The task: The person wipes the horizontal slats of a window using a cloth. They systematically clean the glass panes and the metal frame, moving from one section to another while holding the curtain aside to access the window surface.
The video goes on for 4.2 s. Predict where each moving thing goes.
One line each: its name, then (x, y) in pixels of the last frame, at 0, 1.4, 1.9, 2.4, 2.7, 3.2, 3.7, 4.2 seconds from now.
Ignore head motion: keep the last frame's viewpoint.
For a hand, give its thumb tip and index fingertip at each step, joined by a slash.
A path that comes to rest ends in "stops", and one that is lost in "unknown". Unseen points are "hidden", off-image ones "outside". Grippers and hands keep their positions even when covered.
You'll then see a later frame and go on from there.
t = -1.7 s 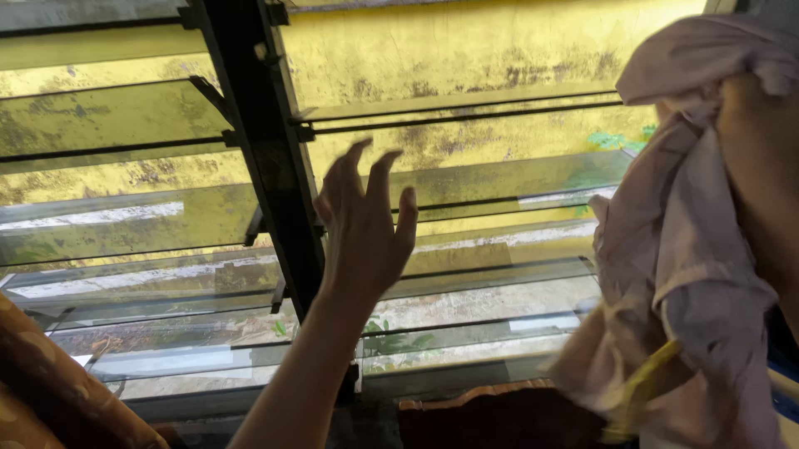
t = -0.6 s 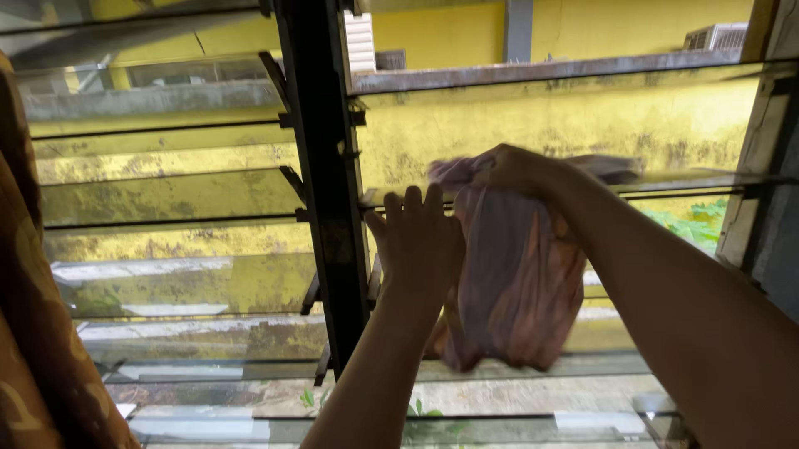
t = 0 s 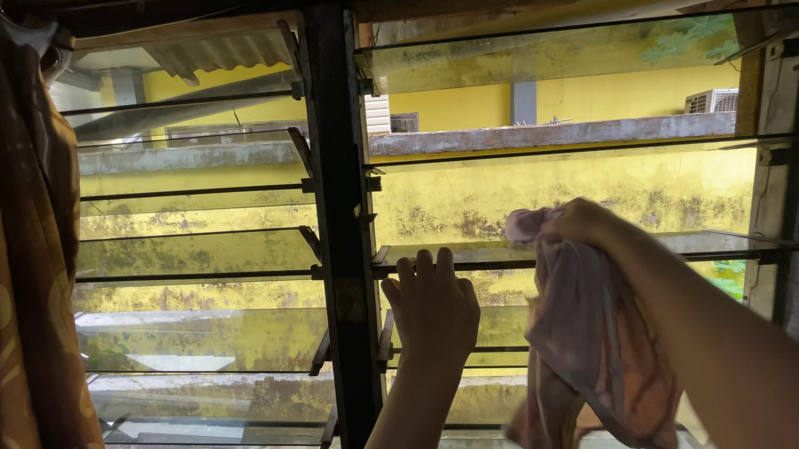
pale pink cloth: (593, 322) (617, 297) (726, 332) (676, 433) (598, 407) (513, 409) (568, 405) outside
left hand: (456, 283)/(441, 262) (457, 280)/(444, 256) (453, 281)/(439, 256) (452, 283)/(437, 254) (451, 285)/(436, 254) (452, 389)/(443, 364) (470, 403)/(457, 359) (514, 441)/(500, 371)
right hand: (531, 242)/(533, 234) (592, 236)/(591, 233) (690, 228)/(702, 222) (581, 351)/(578, 345) (557, 315)/(570, 312) (507, 345)/(485, 328) (565, 355)/(551, 336) (585, 413)/(583, 395)

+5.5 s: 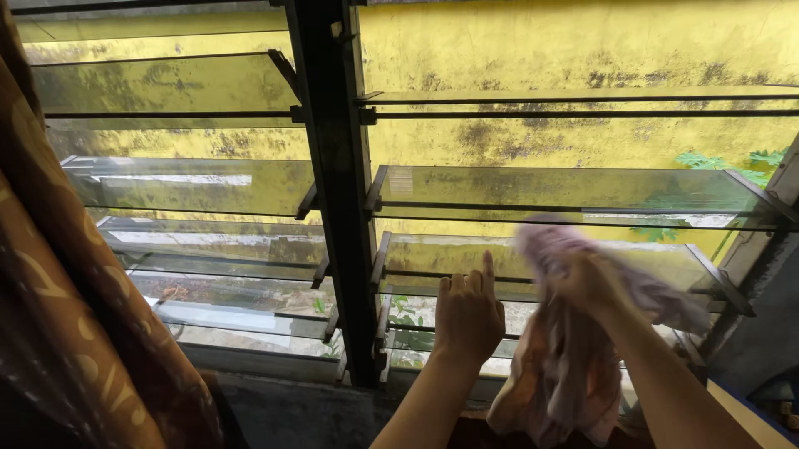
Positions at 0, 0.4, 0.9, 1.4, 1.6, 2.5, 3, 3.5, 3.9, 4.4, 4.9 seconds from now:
pale pink cloth: (577, 324) (557, 306) (558, 303) (588, 317) (568, 315) (586, 325) (555, 323) (606, 321) (557, 330) (549, 368) (510, 367)
left hand: (493, 299)/(484, 252) (495, 294)/(486, 247) (489, 292)/(482, 247) (489, 299)/(482, 252) (490, 300)/(481, 254) (488, 297)/(480, 253) (484, 295)/(477, 252) (475, 289)/(476, 251) (439, 278)/(438, 262) (446, 303)/(443, 282) (441, 304)/(440, 285)
right hand: (552, 280)/(552, 270) (550, 265)/(551, 255) (563, 282)/(543, 274) (587, 269)/(580, 258) (573, 286)/(557, 275) (571, 273)/(564, 263) (564, 280)/(551, 278) (597, 272)/(585, 265) (448, 296)/(443, 299) (542, 332)/(530, 331) (568, 343)/(557, 339)

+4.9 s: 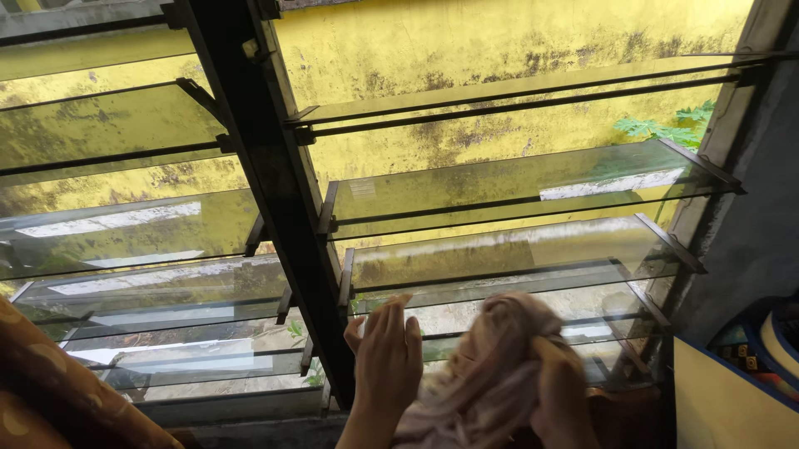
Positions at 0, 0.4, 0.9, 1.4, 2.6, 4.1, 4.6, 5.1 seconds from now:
pale pink cloth: (489, 368) (515, 291) (418, 300) (447, 306) (541, 306) (510, 317) (584, 313) (438, 390)
left hand: (410, 321)/(406, 300) (409, 325)/(404, 298) (415, 325)/(402, 294) (412, 322)/(401, 289) (419, 320)/(404, 290) (420, 320)/(393, 280) stops
right hand: (541, 334)/(530, 331) (461, 275)/(459, 272) (368, 245)/(372, 249) (411, 263)/(403, 243) (560, 253)/(547, 222) (501, 291)/(506, 296) (559, 303)/(571, 313) (486, 355)/(499, 355)

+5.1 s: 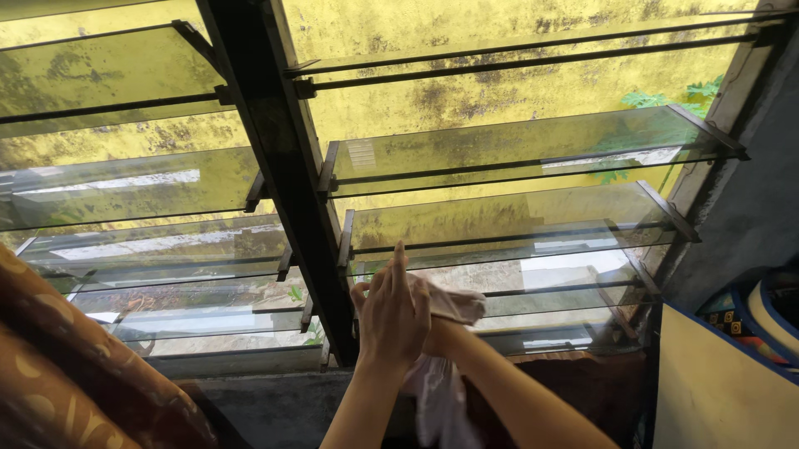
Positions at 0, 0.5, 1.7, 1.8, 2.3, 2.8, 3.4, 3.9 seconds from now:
pale pink cloth: (439, 349) (563, 313) (527, 375) (506, 387) (539, 389) (501, 388) (497, 371) (470, 398)
left hand: (420, 283)/(396, 244) (422, 282)/(404, 244) (419, 281)/(406, 243) (420, 281)/(407, 242) (421, 283)/(406, 244) (426, 286)/(410, 253) stops
right hand: (487, 317)/(499, 317) (528, 263)/(545, 275) (533, 303)/(547, 306) (507, 303)/(509, 301) (550, 308)/(568, 303) (480, 325)/(481, 316) (495, 326)/(497, 311) (435, 358)/(439, 347)

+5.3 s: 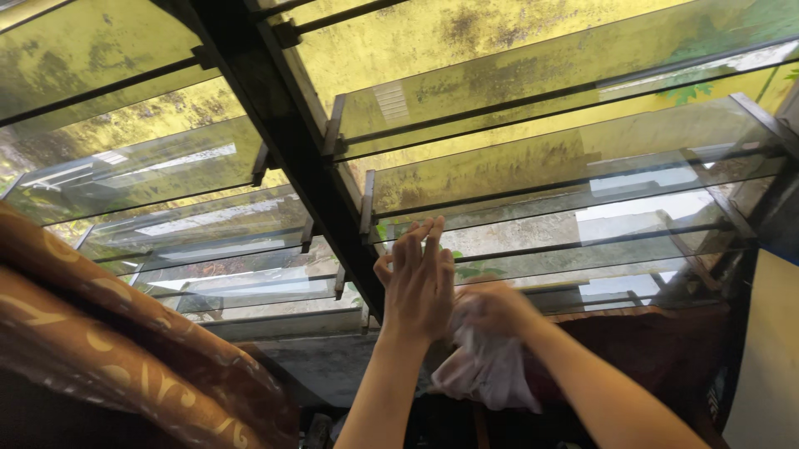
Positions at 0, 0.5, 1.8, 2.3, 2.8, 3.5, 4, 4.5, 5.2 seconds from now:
pale pink cloth: (484, 355) (501, 362) (619, 349) (611, 344) (566, 346) (589, 353) (571, 348) (566, 346) (474, 380)
left hand: (445, 257)/(437, 221) (450, 260)/(441, 224) (461, 255)/(446, 220) (463, 252)/(447, 219) (468, 246)/(450, 216) (466, 248)/(447, 216) (470, 252)/(450, 217) stops
right hand: (468, 320)/(459, 303) (479, 327)/(468, 305) (597, 294)/(604, 279) (586, 301)/(589, 304) (516, 296)/(524, 290) (565, 312)/(549, 299) (499, 325)/(502, 302) (505, 293)/(511, 291) (496, 327)/(485, 329)

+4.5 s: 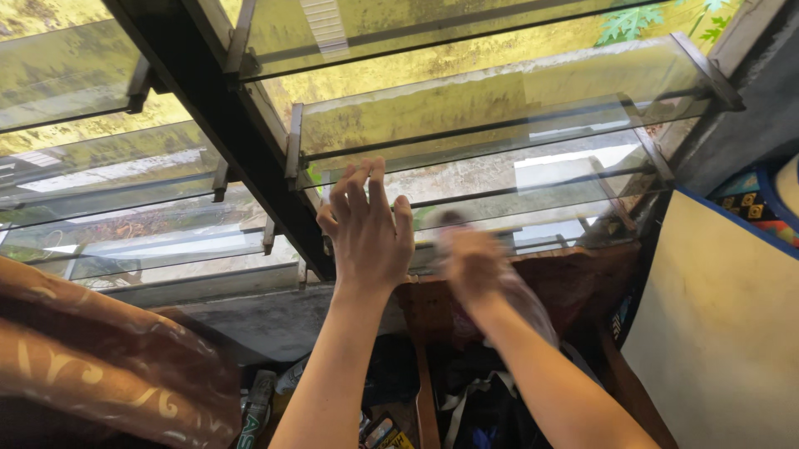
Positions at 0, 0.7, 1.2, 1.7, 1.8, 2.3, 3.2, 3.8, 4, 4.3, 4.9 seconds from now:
pale pink cloth: (499, 293) (411, 333) (433, 321) (437, 315) (426, 316) (478, 289) (460, 310) (471, 311) (480, 300) (454, 313) (469, 313)
left hand: (401, 204)/(379, 164) (402, 208)/(381, 167) (397, 207)/(376, 165) (392, 207)/(369, 166) (392, 208)/(368, 166) (390, 209)/(364, 166) (386, 211)/(359, 167) (385, 207)/(361, 164) (385, 209)/(361, 165) (383, 210)/(364, 168) (387, 211)/(371, 169)
right hand: (441, 244)/(447, 242) (433, 279)/(422, 282) (456, 264)/(447, 274) (471, 261)/(461, 267) (447, 265)/(436, 267) (474, 233)/(490, 223) (444, 258)/(445, 247) (440, 253)/(437, 239) (471, 211)/(479, 196) (406, 270)/(403, 257) (453, 254)/(453, 246)

